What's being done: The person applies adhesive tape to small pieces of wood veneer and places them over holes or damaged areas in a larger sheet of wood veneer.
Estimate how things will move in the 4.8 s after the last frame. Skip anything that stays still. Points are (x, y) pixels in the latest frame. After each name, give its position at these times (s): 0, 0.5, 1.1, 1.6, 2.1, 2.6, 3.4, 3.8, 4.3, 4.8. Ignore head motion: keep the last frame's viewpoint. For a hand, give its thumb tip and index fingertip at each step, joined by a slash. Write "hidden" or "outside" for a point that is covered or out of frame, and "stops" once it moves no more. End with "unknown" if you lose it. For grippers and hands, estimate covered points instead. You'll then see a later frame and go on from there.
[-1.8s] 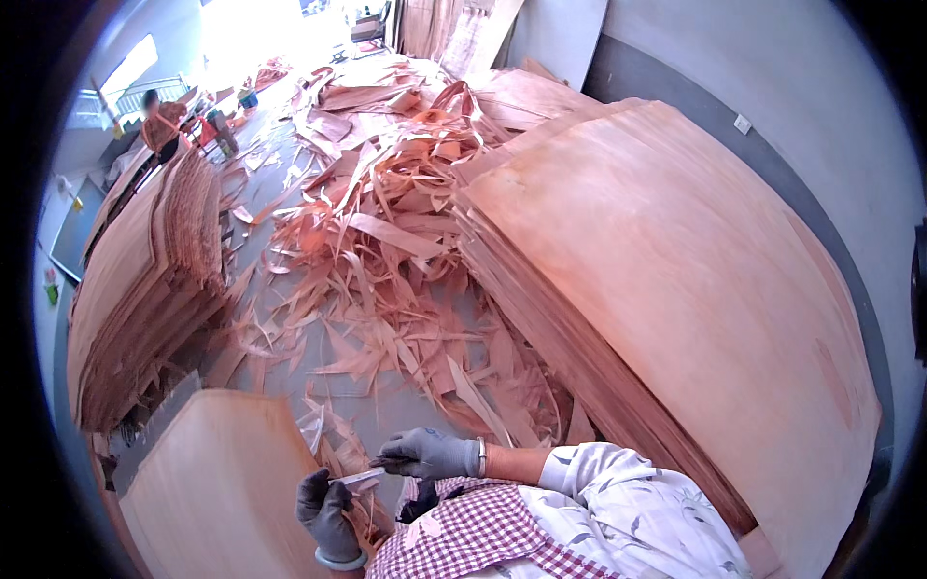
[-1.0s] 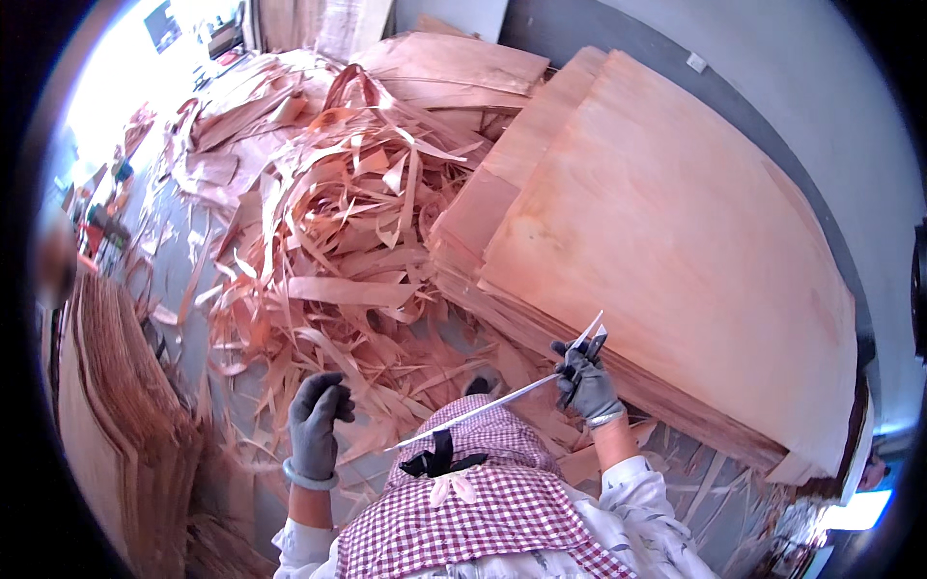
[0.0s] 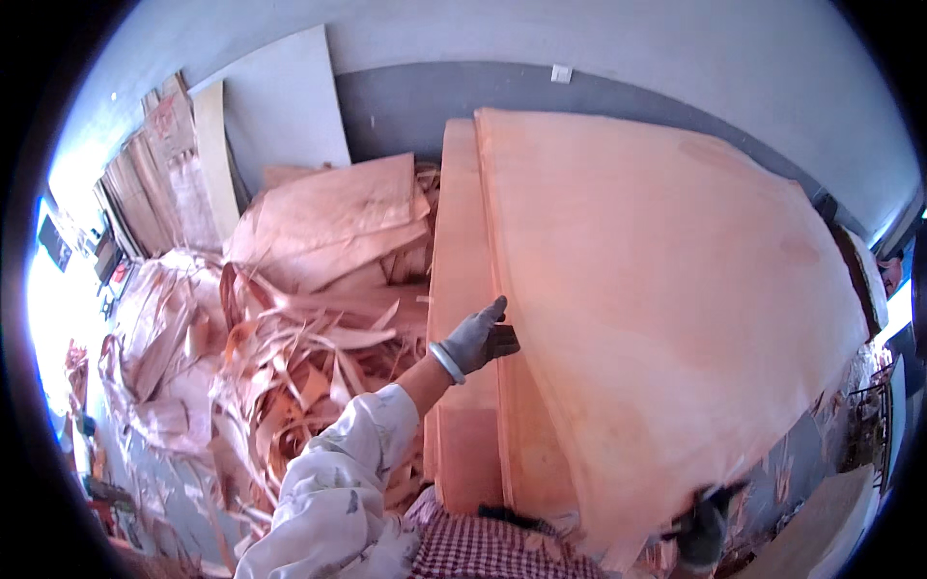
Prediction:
white adhesive tape strip: hidden hidden (612, 480) (607, 482) (596, 479) (586, 476) (580, 572) (558, 570) (567, 524) (550, 482)
black utility knife: hidden hidden hidden hidden hidden (604, 490) outside outside (578, 542) (561, 501)
large wood veneer sheet: (666, 304) (659, 291) (648, 284) (648, 275) (646, 267) (619, 329) (619, 329) (619, 329) (608, 336) (608, 339)
left hand: (502, 295)/(513, 314) (521, 231)/(511, 208) (507, 224)/(502, 205) (515, 176)/(503, 158) (512, 202)/(500, 181) (504, 230)/(510, 205) (506, 498)/(525, 469) (498, 497)/(513, 487) (498, 505)/(509, 497) (487, 455)/(480, 446)
right hand: (703, 506)/(713, 481) (619, 516)/(618, 511) (606, 500)/(604, 495) (602, 506)/(601, 500) (601, 505)/(598, 509) (581, 497)/(577, 496) outside outside/(564, 577) (555, 548)/(554, 539) (545, 507)/(544, 500)

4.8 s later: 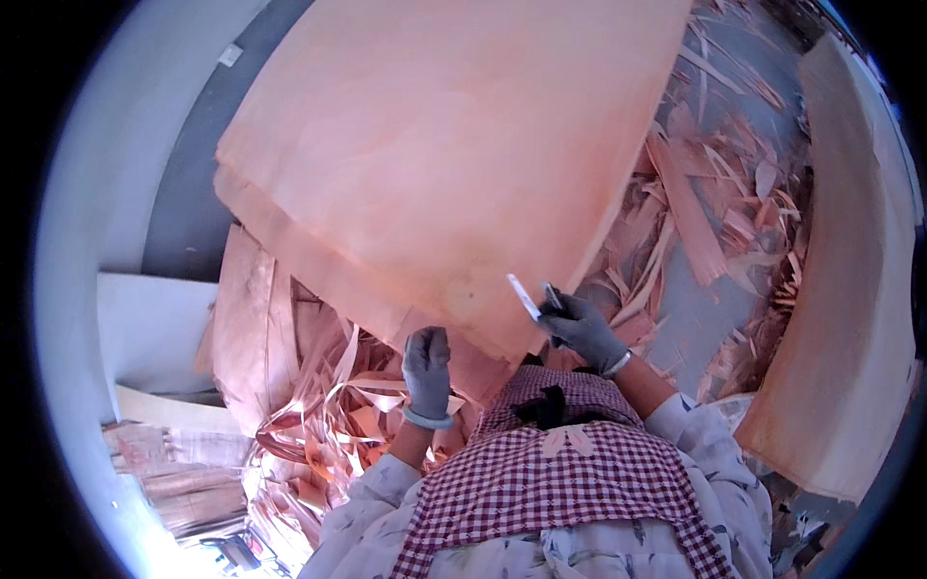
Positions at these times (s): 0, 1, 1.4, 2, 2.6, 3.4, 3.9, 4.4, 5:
white adhesive tape strip: (523, 297) (527, 297) (496, 305) (513, 285) (536, 300) (819, 353) (800, 308) (840, 213) (852, 152)
black utility knife: (553, 300) (559, 307) (525, 310) (543, 297) (566, 311) (825, 382) hidden hidden (857, 164)
large wood veneer sheet: (463, 138) (491, 110) (458, 104) (481, 82) (476, 118) outside stops
left hand: (445, 338)/(439, 335) (326, 207)/(341, 211) (292, 228)/(294, 240) (291, 206)/(290, 210) (294, 205)/(281, 216) (482, 275)/(479, 257) (688, 188)/(691, 180) (782, 122)/(781, 115) (779, 88)/(773, 86)
right hand: (544, 320)/(541, 314) (539, 321)/(544, 298) (510, 329)/(510, 304) (522, 309)/(522, 301) (544, 328)/(541, 315) (811, 381)/(810, 368) (813, 332)/(803, 321) (804, 239)/(802, 237) (853, 157)/(848, 156)

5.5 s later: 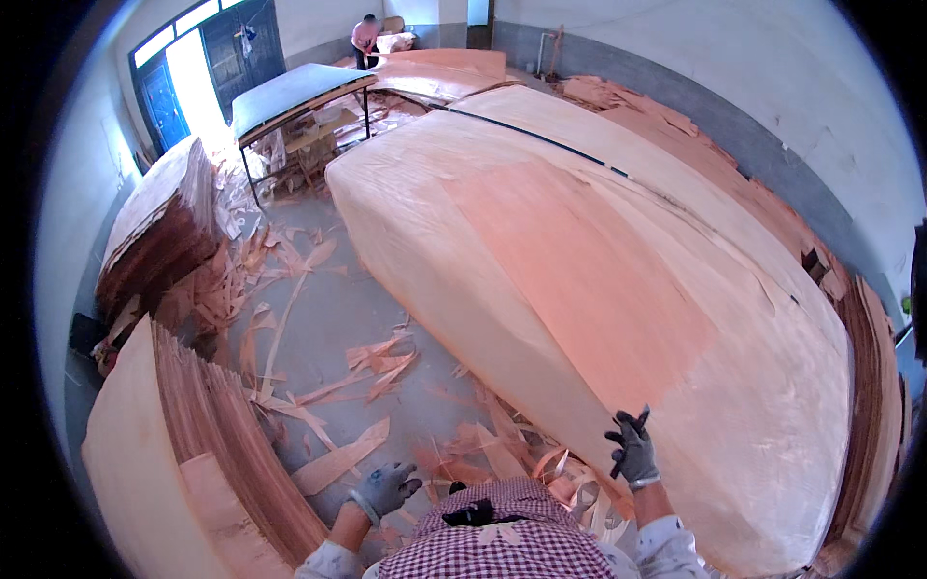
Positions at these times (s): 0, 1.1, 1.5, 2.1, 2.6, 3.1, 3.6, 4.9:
black utility knife: (639, 424) (811, 352) (766, 410) (746, 387) (721, 425) (671, 413) (674, 422) (680, 361)
small pink veneer sheet: (587, 275) (661, 269) (619, 273) (613, 315) (596, 285) (602, 292) (627, 280) (601, 296)
left hand: (418, 485)/(412, 473) (510, 186)/(513, 181) (520, 188)/(532, 184) (466, 245)/(480, 239) (469, 242)/(484, 223) (466, 211)/(465, 208) (527, 135)/(530, 131) (443, 218)/(447, 214)
right hand: (625, 424)/(622, 416) (792, 349)/(791, 350) (755, 404)/(749, 408) (729, 388)/(731, 388) (700, 423)/(701, 410) (667, 422)/(674, 403) (669, 419)/(676, 412) (679, 362)/(680, 360)

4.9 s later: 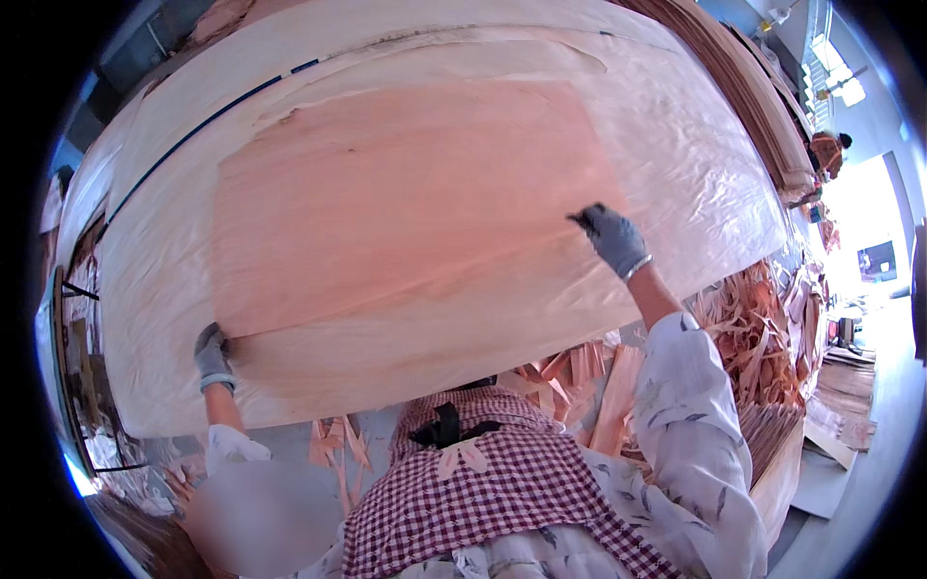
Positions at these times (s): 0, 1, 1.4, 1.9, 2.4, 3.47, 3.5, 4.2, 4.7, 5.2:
black utility knife: (581, 220) (601, 252) (597, 250) (599, 244) (278, 261) (373, 294) (369, 296) (506, 277) (611, 215) (625, 237)
small pink veneer sheet: (413, 203) (432, 172) (407, 192) (396, 193) (411, 202) stops
left hand: (219, 334)/(216, 324) (169, 205)/(172, 198) (210, 309)/(208, 303) (227, 330)/(219, 321) (232, 304)/(219, 290) (232, 294)/(216, 275) (235, 291)/(216, 270) (406, 285)/(398, 250) (469, 287)/(469, 253) (462, 289)/(461, 257)
right hand: (582, 223)/(580, 218) (592, 252)/(593, 242) (588, 249)/(588, 241) (604, 255)/(598, 240) (284, 275)/(302, 273) (385, 302)/(379, 290) (388, 300)/(381, 287) (533, 281)/(530, 279) (629, 200)/(626, 200) (622, 253)/(618, 230)

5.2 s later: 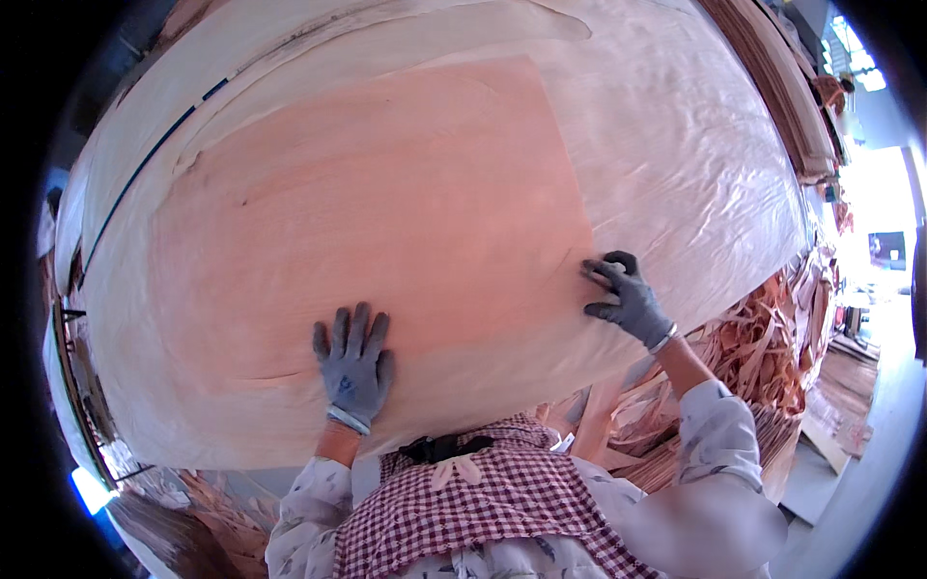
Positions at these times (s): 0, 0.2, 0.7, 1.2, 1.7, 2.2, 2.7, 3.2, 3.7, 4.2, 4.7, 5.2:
white adhesive tape strip: hidden hidden hidden hidden (506, 448) (477, 332) (487, 340) (492, 338) (317, 400) (354, 406) (311, 367) (320, 382)
black utility knife: (598, 278) (593, 285) (500, 416) (471, 463) (530, 480) (506, 317) (508, 320) (515, 319) (333, 383) (293, 344) (313, 347) (320, 373)
narrow veneer offcut strip: hidden (494, 340) (406, 432) (158, 439) (286, 478) hidden hidden hidden hidden hidden hidden hidden
left hand: (385, 355)/(380, 319) (388, 353)/(381, 316) (319, 405)/(321, 396) (216, 527)/(226, 530) (291, 501)/(291, 494) (409, 377)/(418, 353) (456, 363)/(460, 324) (476, 373)/(486, 332) (351, 376)/(348, 345) (299, 393)/(285, 362) (278, 377)/(264, 355) (311, 396)/(303, 362)
right hand: (592, 299)/(590, 268) (598, 289)/(599, 276) (505, 422)/(496, 411) (473, 481)/(459, 466) (524, 501)/(521, 485) (496, 356)/(489, 324) (508, 353)/(509, 339) (513, 353)/(518, 346) (332, 412)/(326, 391) (302, 369)/(310, 358) (319, 374)/(327, 365) (324, 397)/(337, 393)

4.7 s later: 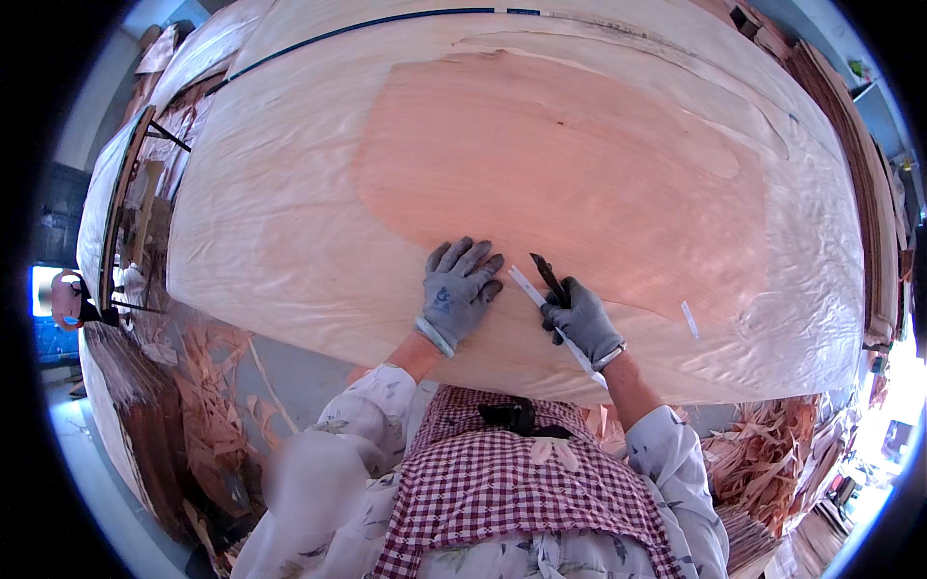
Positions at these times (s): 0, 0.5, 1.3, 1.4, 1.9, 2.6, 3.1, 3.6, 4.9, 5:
white adhesive tape strip: (535, 295) (551, 312) (475, 301) (465, 310) (598, 392) (746, 364) (713, 379) (715, 353) hidden hidden
black utility knife: (549, 278) (557, 303) (403, 208) (392, 222) (531, 254) (766, 332) (741, 316) (731, 341) (601, 266) (526, 199)
left hand: (495, 288)/(498, 260) (523, 322)/(536, 286) (411, 261)/(407, 229) (396, 264)/(388, 227) (384, 260)/(376, 229) (605, 337)/(618, 312) (715, 342)/(732, 321) (708, 339)/(723, 324) (406, 229)/(387, 200) (407, 231)/(388, 201)
right hand: (544, 305)/(550, 301) (552, 327)/(559, 329) (413, 226)/(427, 227) (406, 234)/(416, 238) (550, 313)/(524, 285) (757, 351)/(754, 339) (730, 332)/(730, 334) (720, 363)/(717, 365) (612, 284)/(611, 278) (541, 215)/(542, 214)

